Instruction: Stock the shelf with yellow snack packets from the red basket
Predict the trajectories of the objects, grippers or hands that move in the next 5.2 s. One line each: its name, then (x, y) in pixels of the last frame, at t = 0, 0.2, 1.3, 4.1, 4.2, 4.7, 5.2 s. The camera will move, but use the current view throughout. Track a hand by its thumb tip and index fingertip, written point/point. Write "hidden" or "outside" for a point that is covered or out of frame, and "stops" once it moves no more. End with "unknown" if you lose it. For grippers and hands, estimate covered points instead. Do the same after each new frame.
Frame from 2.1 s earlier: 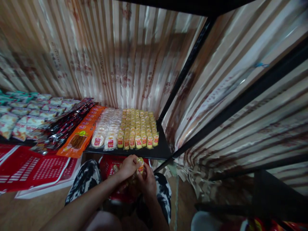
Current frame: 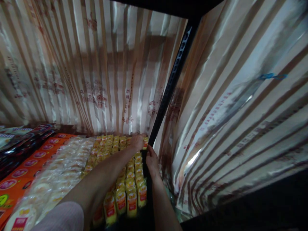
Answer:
right hand: (149, 152)/(148, 143) (148, 152)/(147, 144) (144, 153)/(144, 147) outside outside outside outside

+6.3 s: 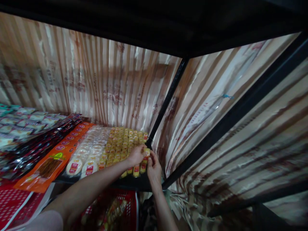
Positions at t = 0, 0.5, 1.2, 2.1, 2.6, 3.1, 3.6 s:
yellow snack packet: (147, 153) (151, 136) (149, 138) (148, 139) (147, 138) (148, 139) (145, 137)
left hand: (145, 153)/(147, 148) (150, 136)/(152, 133) (148, 136)/(149, 134) (147, 136)/(147, 136) (146, 136)/(146, 136) (147, 136)/(148, 135) (151, 149)/(154, 148)
right hand: (150, 158)/(150, 151) (154, 143)/(154, 138) (151, 143)/(151, 139) (148, 143)/(148, 139) (148, 143)/(148, 139) (150, 144)/(150, 140) (149, 148)/(150, 144)

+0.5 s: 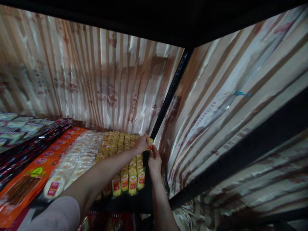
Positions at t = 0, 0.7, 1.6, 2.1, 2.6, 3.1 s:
yellow snack packet: (150, 142) (148, 144) (146, 144) (146, 144) (146, 145) (143, 143)
left hand: (148, 143)/(150, 138) (146, 142)/(147, 139) (145, 141)/(145, 141) (143, 142)/(144, 141) (145, 142)/(146, 141) (149, 159)/(153, 159)
right hand: (152, 152)/(153, 145) (150, 150)/(149, 144) (147, 150)/(147, 145) (146, 150)/(147, 145) (148, 151)/(149, 145) (147, 158)/(149, 153)

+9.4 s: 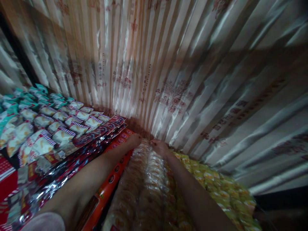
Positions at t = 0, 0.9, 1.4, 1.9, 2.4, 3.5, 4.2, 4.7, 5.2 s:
left hand: (140, 140)/(142, 140) (140, 141)/(142, 140) (139, 143)/(141, 140) (134, 147)/(137, 147) (108, 229)/(116, 206) outside/(108, 225) outside outside outside/(128, 228)

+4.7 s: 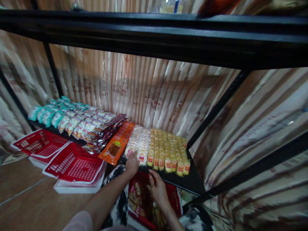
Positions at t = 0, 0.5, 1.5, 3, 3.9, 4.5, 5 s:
left hand: (138, 161)/(137, 152) (137, 159)/(137, 150) (138, 151)/(140, 150) (138, 152)/(140, 147) (138, 153)/(141, 149) (140, 141)/(141, 141) (140, 140)/(141, 140)
right hand: (150, 175)/(148, 170) (149, 158)/(145, 154) (147, 147)/(144, 147) (147, 146)/(145, 146) (147, 144)/(145, 145) stops

